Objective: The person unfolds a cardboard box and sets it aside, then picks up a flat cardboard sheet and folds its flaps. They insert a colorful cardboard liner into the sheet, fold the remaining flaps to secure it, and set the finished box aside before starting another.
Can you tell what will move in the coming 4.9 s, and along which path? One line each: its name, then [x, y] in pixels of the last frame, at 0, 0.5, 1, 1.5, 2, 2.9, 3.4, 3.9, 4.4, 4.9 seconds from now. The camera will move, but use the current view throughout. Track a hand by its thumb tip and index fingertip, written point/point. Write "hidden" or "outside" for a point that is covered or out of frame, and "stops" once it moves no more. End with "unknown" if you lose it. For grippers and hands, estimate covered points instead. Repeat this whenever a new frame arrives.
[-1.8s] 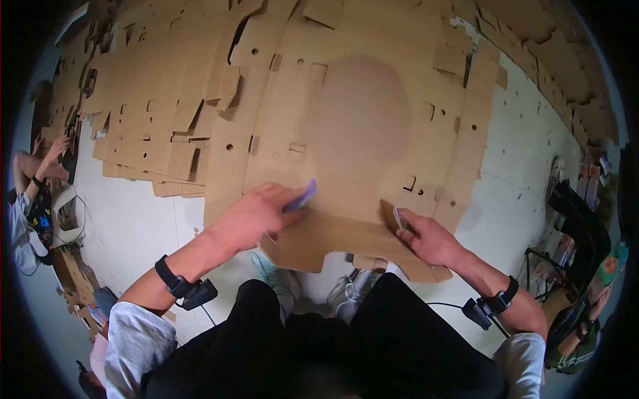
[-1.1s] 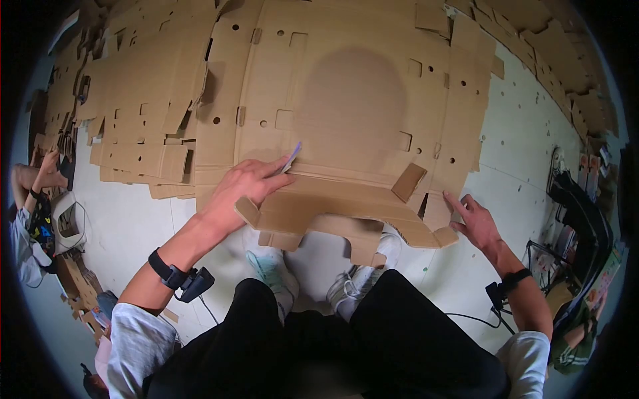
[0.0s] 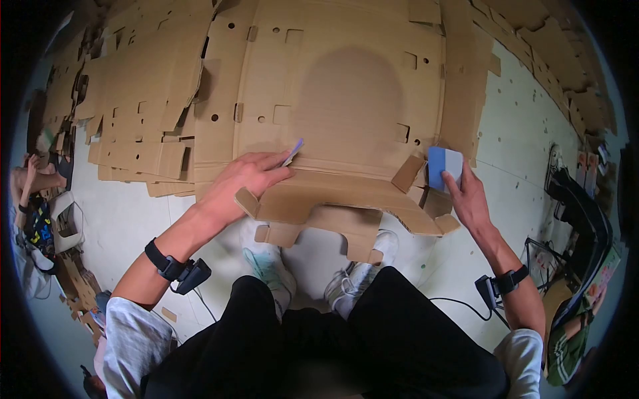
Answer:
colorful printed cardboard peach box: [344, 105] [351, 107] [349, 107] [357, 105] [356, 122] [358, 115] [362, 113] [364, 112] [367, 112] [372, 122]
left hand: [274, 189]/[291, 169] [298, 200]/[333, 167] [240, 187]/[249, 169] [268, 172]/[267, 139] [272, 218]/[307, 207] [302, 220]/[314, 195] [309, 189]/[279, 153] [300, 174]/[281, 158] [303, 156]/[294, 143] [304, 158]/[301, 133]
right hand: [447, 175]/[457, 150] [400, 192]/[394, 176] [432, 167]/[442, 149] [425, 173]/[429, 153] [402, 202]/[404, 171] [400, 203]/[399, 173] [438, 175]/[433, 173] [442, 169]/[436, 162] [425, 170]/[426, 162] [414, 182]/[425, 177]

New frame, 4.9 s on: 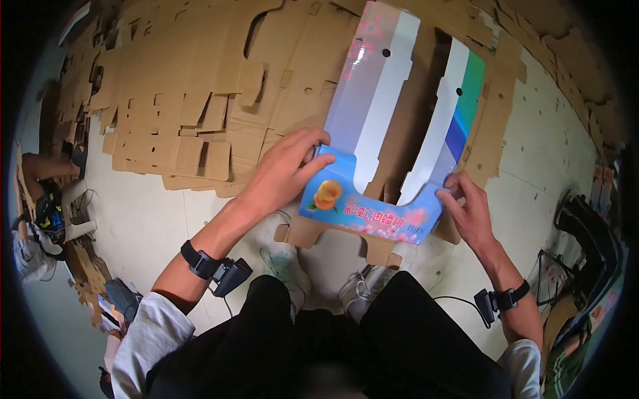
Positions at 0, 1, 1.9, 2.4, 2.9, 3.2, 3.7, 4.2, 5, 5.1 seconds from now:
colorful printed cardboard peach box: [401, 130] [379, 182] [390, 190] [382, 184] [383, 178] [376, 178] [382, 194] [383, 204] [383, 199] [383, 197]
left hand: [329, 164]/[326, 137] [370, 84]/[354, 44] [376, 98]/[363, 97] [297, 52]/[308, 60] [327, 37]/[329, 41] [321, 56]/[316, 43] [333, 73]/[340, 80] [336, 89]/[350, 89] [336, 85]/[339, 89] [342, 87]/[340, 89]
right hand: [438, 193]/[450, 189] [414, 99]/[423, 66] [433, 108]/[434, 107] [455, 96]/[449, 98] [458, 71]/[448, 70] [456, 76]/[450, 84] [463, 103]/[451, 111] [458, 114]/[445, 116] [460, 113]/[451, 113] [455, 112]/[447, 113]

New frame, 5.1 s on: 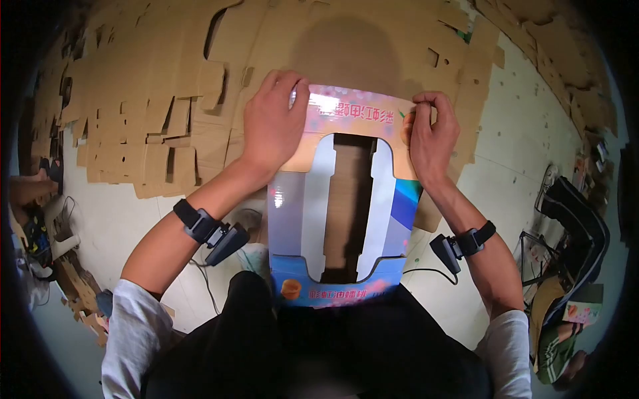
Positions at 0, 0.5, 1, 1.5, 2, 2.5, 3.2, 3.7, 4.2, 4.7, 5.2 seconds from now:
colorful printed cardboard peach box: [347, 197] [346, 195] [388, 171] [522, 154] [531, 180] stops
colorful printed cardboard peach box: [138, 62] [138, 62] [138, 62] [138, 62] [133, 62] [121, 54] [388, 84] [381, 91] [378, 88] [377, 88] [357, 115]
left hand: [302, 83]/[301, 84] [285, 103]/[281, 76] [282, 148]/[291, 137] [265, 143]/[272, 132] [225, 89]/[211, 83] [182, 56]/[172, 78] [318, 245]/[315, 237] [278, 184]/[273, 174] [277, 198]/[304, 172] [264, 210]/[287, 177] [259, 235]/[274, 199]
right hand: [424, 101]/[416, 103] [423, 96]/[416, 101] [472, 114]/[456, 110] [526, 207]/[514, 202] [471, 163]/[463, 164] [478, 158]/[473, 159] [471, 180]/[461, 179] [465, 174]/[466, 169] [427, 198]/[431, 200] [399, 212]/[408, 189] [400, 239]/[414, 236]

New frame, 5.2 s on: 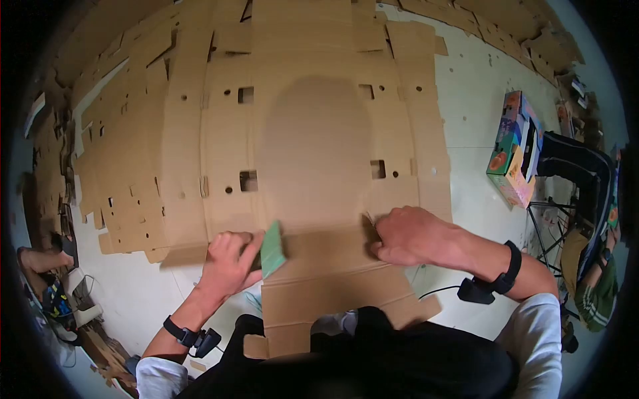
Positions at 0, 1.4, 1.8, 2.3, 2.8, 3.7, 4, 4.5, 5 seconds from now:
colorful printed cardboard peach box: [312, 150] [289, 165] [280, 166] [262, 164] [261, 175] [300, 152] [290, 150] [291, 144] [294, 149]
left hand: [256, 274]/[259, 240] [248, 261]/[251, 251] [246, 263]/[251, 254] [204, 232]/[180, 202] [259, 257]/[264, 242] [250, 231]/[233, 211] [249, 229]/[238, 203] [245, 194]/[237, 189] [267, 216]/[255, 210]
right hand: [380, 248]/[397, 242] [404, 234]/[397, 207] [355, 233]/[338, 223] [367, 227]/[348, 200] [362, 228]/[345, 188] [396, 178]/[389, 172] [376, 205]/[374, 188] [374, 190]/[383, 176] [376, 197]/[385, 164]

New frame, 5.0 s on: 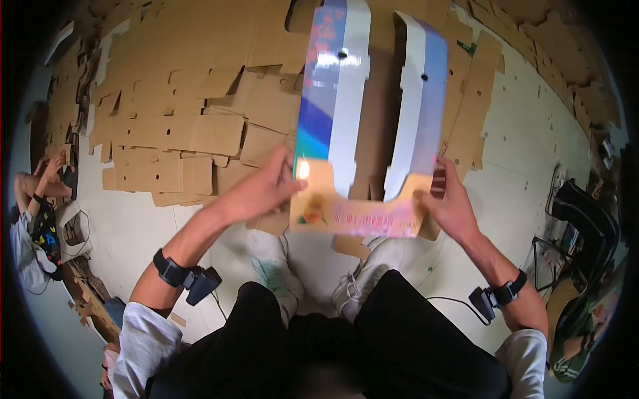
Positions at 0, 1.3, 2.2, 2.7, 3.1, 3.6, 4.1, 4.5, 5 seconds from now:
colorful printed cardboard peach box: [369, 120] [417, 137] [285, 234] [364, 164] [358, 140] [350, 144] [346, 134] [343, 117] [342, 134]
left hand: [304, 183]/[291, 173] [393, 79]/[375, 45] [223, 18]/[253, 27] [276, 6]/[299, 17] [275, 17]/[278, 15] [291, 38]/[297, 30] [284, 49]/[297, 46] [289, 52]/[295, 44] [339, 134]/[347, 119]
right hand: [417, 190]/[433, 160] [464, 107]/[478, 88] [440, 88]/[453, 100] [491, 53]/[470, 45] [465, 39]/[456, 40] [437, 51]/[419, 51] [422, 54]/[406, 51] [413, 55]/[404, 54] [364, 122]/[367, 110]

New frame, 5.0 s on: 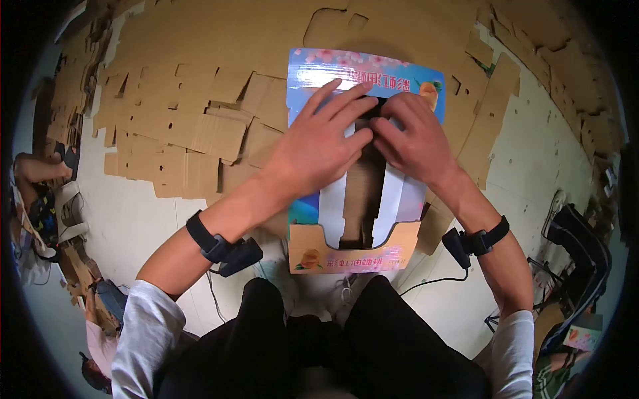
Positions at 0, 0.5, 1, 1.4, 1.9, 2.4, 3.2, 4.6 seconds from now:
colorful printed cardboard peach box: [361, 163] [368, 174] [393, 171] [510, 178] [502, 246] [514, 268] stops
flat die-cut cardboard sheet: [210, 35] [210, 35] [210, 35] [210, 35] [199, 26] [191, 24] [263, 142] [352, 91]
left hand: [353, 149]/[363, 136] [351, 176]/[343, 170] [331, 147]/[327, 161] [242, 157]/[251, 139] [243, 85]/[241, 45] [290, 48]/[280, 22] [346, 293]/[380, 305] [250, 195]/[255, 167]
right hand: [379, 139]/[383, 129] [378, 164]/[387, 151] [401, 142]/[421, 143] [523, 200]/[520, 206] [514, 235]/[520, 236] [492, 191]/[498, 172] [518, 181]/[501, 183] [480, 171]/[475, 171]

